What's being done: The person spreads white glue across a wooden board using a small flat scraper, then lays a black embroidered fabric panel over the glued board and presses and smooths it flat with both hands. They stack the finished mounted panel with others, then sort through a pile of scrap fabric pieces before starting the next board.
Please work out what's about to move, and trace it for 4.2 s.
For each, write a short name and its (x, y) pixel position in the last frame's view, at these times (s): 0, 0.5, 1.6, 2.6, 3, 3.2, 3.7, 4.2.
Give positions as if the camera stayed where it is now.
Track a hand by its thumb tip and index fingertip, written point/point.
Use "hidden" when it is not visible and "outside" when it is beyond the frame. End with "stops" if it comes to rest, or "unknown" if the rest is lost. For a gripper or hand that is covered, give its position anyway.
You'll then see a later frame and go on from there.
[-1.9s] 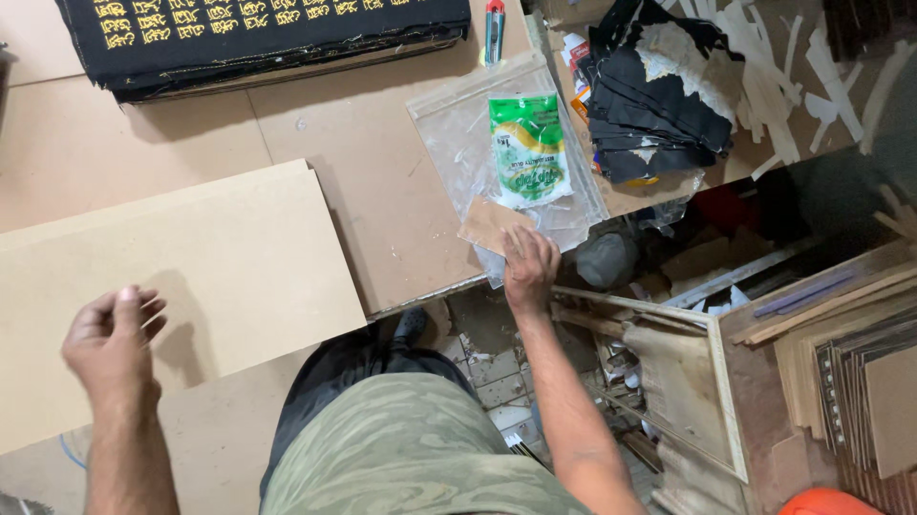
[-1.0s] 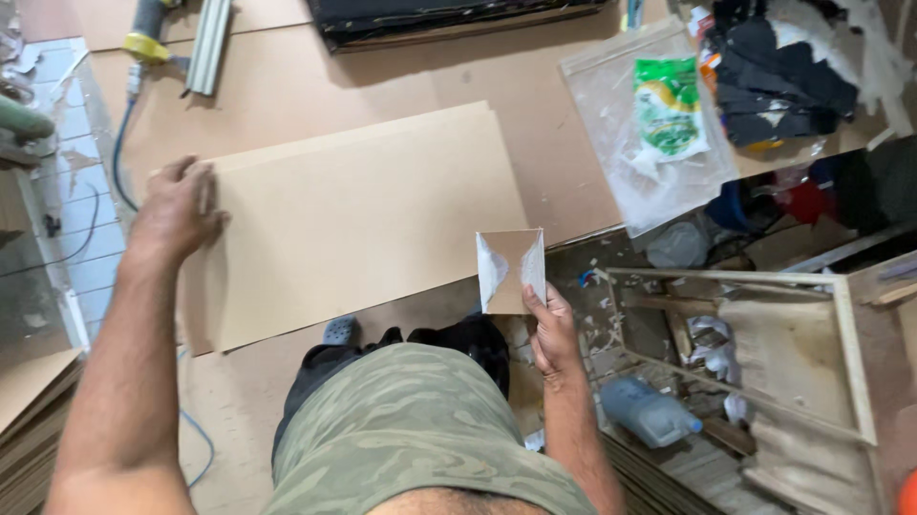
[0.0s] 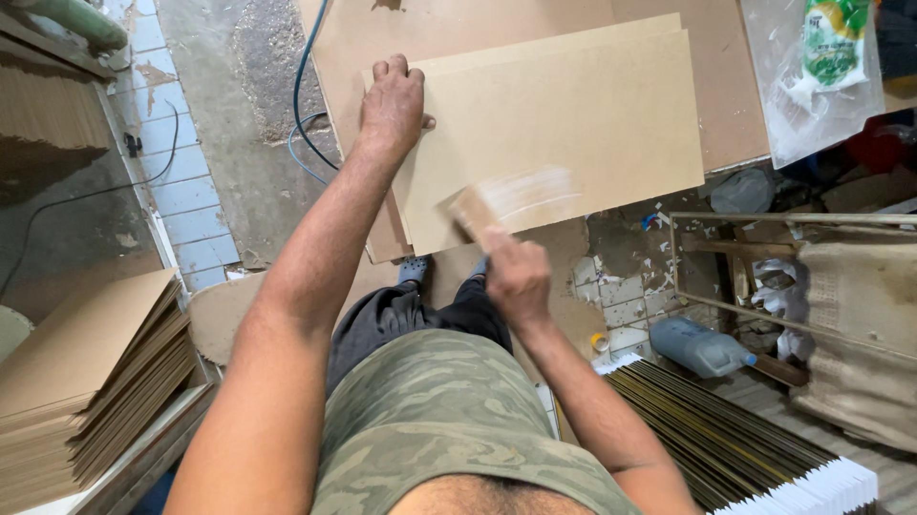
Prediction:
small flat glue scraper: (474, 217) (409, 270) (641, 240) (564, 213) (599, 172) (483, 234) (651, 276) (733, 172)
rectangular wooden board: (552, 137) (549, 134) (525, 72) (525, 77) (515, 71) (518, 81) (573, 161) (547, 157)
left hand: (436, 125)/(415, 77) (437, 125)/(414, 71) (475, 203)/(450, 216) (465, 184)/(464, 127) (459, 174)/(465, 125) (457, 176)/(463, 128) (533, 270)/(553, 223) (470, 254)/(450, 190)
right hand: (498, 251)/(493, 232) (439, 288)/(436, 280) (642, 265)/(644, 249) (568, 250)/(570, 238) (592, 182)/(591, 185) (506, 252)/(497, 239) (656, 298)/(651, 288) (751, 190)/(737, 182)

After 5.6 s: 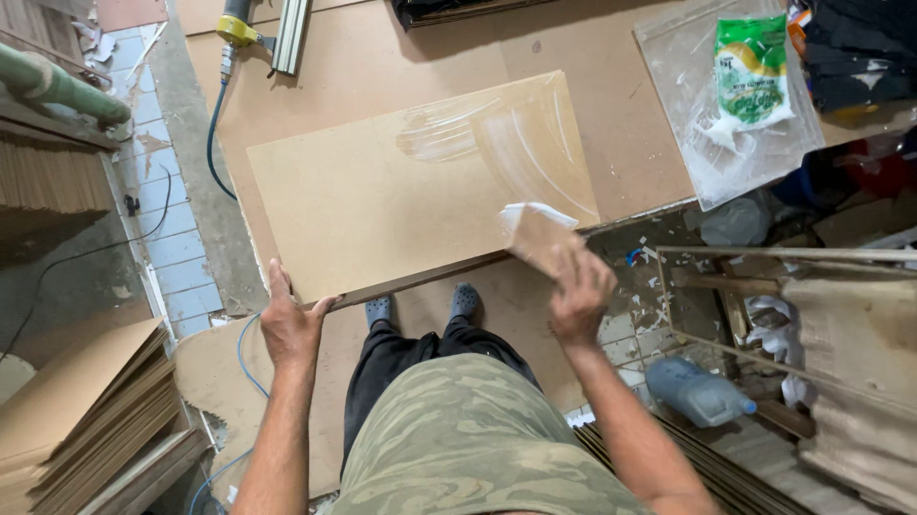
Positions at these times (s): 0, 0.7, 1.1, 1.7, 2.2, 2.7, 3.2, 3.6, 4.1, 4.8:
small flat glue scraper: (545, 240) (548, 192) (304, 288) (255, 315) (298, 307) (303, 316) (520, 272) (669, 232) (631, 237) (472, 306)
rectangular wooden board: (423, 189) (420, 192) (418, 189) (411, 189) (415, 192) (419, 194) (420, 193) (398, 108) (439, 109) (441, 130)
left hand: (337, 299)/(269, 262) (275, 225)/(271, 223) (276, 225)/(274, 226) (275, 224)/(273, 225) (277, 223)/(274, 223) (275, 217)/(267, 219) (253, 193)/(247, 196) (282, 230)/(268, 222) (469, 288)/(468, 289) (388, 228)/(378, 191)
right hand: (565, 272)/(561, 247) (541, 206)/(541, 206) (326, 303)/(327, 299) (286, 336)/(271, 323) (333, 332)/(321, 321) (328, 336)/(324, 321) (532, 295)/(531, 287) (680, 255)/(667, 250) (647, 258)/(637, 250) (497, 323)/(484, 308)

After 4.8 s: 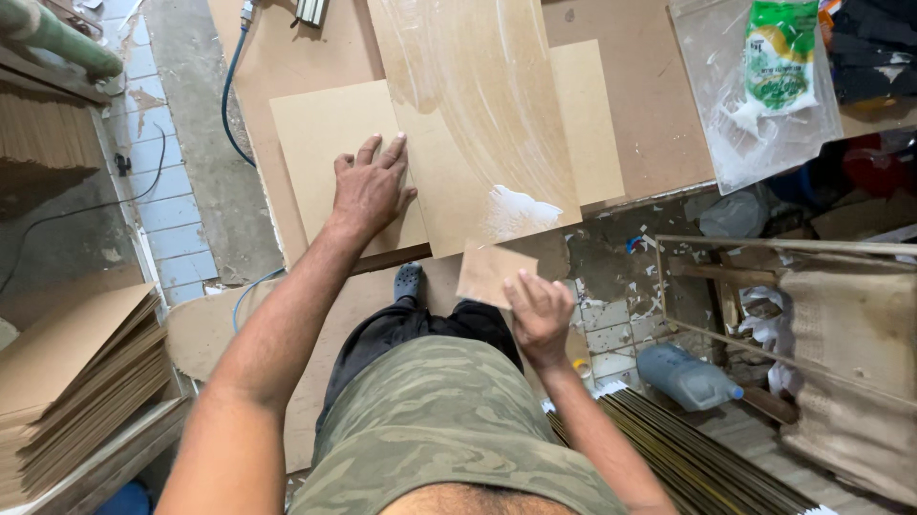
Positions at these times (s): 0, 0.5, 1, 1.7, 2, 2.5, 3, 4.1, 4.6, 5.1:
small flat glue scraper: (496, 276) (456, 252) (463, 266) (678, 243) (627, 160) (609, 156) (577, 214) (487, 214) (677, 168) (676, 166)
rectangular wooden board: (473, 93) (469, 79) (466, 80) (539, 192) (477, 150) (456, 150) (452, 143) (443, 147) (447, 149) (455, 149)
left hand: (411, 193)/(403, 154) (386, 173)/(402, 149) (377, 175)/(401, 148) (420, 271)/(383, 201) (366, 262)/(327, 214) (352, 263)/(297, 223) (356, 261)/(297, 215) (351, 258)/(290, 216) (353, 264)/(300, 221) (349, 263)/(300, 213)
right hand: (520, 294)/(509, 279) (485, 280)/(471, 263) (482, 296)/(484, 283) (690, 264)/(683, 254) (651, 174)/(637, 170) (631, 168)/(626, 178) (615, 230)/(599, 215) (513, 234)/(499, 225) (685, 175)/(688, 168) (602, 203)/(620, 172)

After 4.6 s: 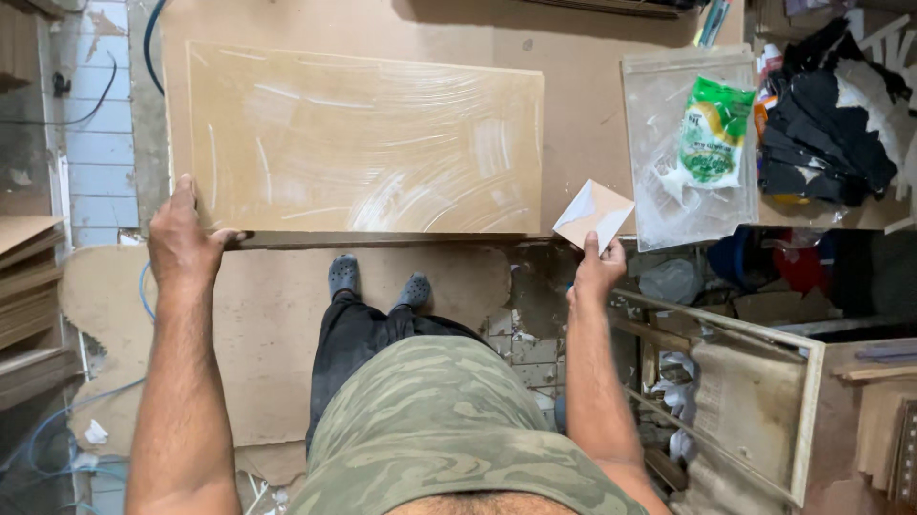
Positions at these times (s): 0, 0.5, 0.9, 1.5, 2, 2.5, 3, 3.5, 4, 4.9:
rectangular wooden board: (365, 143) (365, 151) (351, 165) (324, 167) stops
bundle of black fabric panels: (828, 122) (828, 122) (828, 122) (828, 122) (828, 122) (833, 119) (816, 95) outside (855, 149) (860, 139)
left hand: (244, 238)/(188, 179) (239, 236)/(191, 170) (229, 235)/(188, 179) (329, 265)/(297, 237) (495, 315)/(471, 299) (514, 298)/(489, 289) (604, 313)/(586, 311) outside/(902, 110) outside outside
right hand: (596, 223)/(602, 217) (515, 233)/(538, 207) (518, 228)/(538, 218) (654, 211)/(670, 194) (800, 187)/(812, 177) (860, 136)/(898, 116) outside outside outside outside

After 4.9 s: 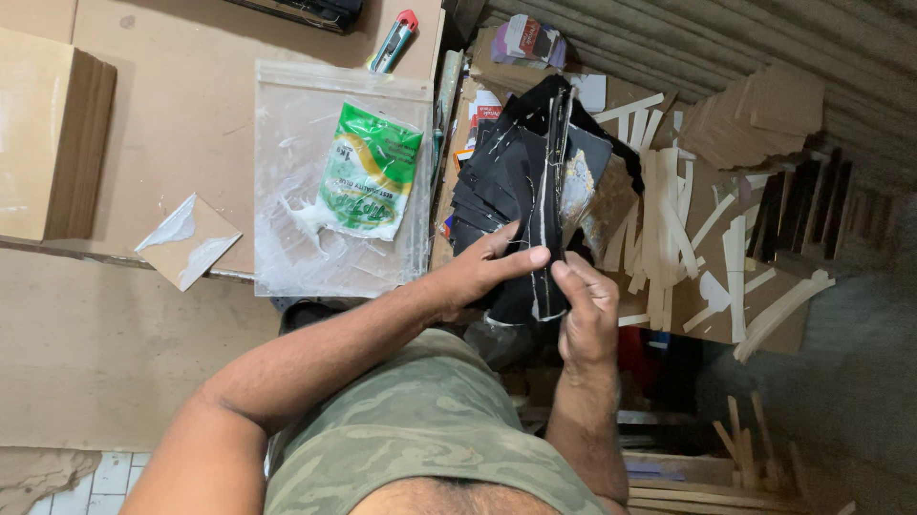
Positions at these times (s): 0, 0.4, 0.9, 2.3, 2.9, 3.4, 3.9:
bundle of black fabric panels: (537, 215) (531, 222) (576, 223) (570, 196) (561, 210) stops
black embroidered fabric panel: hidden hidden hidden (556, 201) (492, 280) (101, 445) outside
left hand: (539, 254)/(556, 233) (513, 253)/(532, 261) (455, 213)/(477, 230) (486, 197)/(469, 172) (504, 212)/(491, 221) outside outside
right hand: (560, 273)/(546, 268) (576, 282)/(559, 260) (722, 282)/(712, 273) (574, 228)/(573, 231) (399, 354)/(424, 348) (311, 429)/(325, 417) (224, 479)/(233, 473)

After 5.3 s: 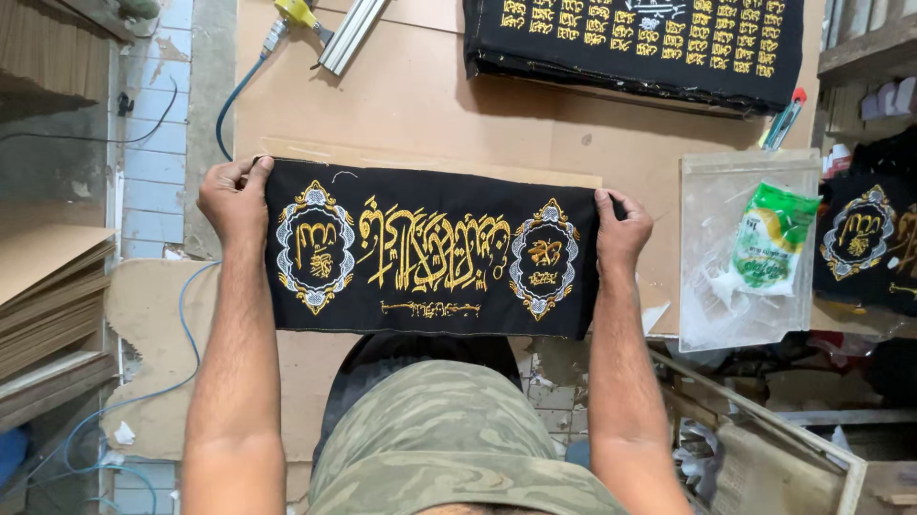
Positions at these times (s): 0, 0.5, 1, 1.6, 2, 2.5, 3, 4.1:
left hand: (268, 155)/(255, 152) (264, 142)/(252, 144) (268, 137)/(254, 146) (268, 138)/(257, 141) (262, 136)/(254, 141) (270, 129)/(259, 138) (269, 190)/(262, 187) (351, 222)/(289, 167)
right hand: (598, 188)/(605, 187) (596, 183)/(606, 182) (597, 177)/(606, 182) (595, 177)/(605, 180) (599, 171)/(605, 178) (597, 166)/(605, 174) (604, 217)/(600, 219) (523, 238)/(578, 190)

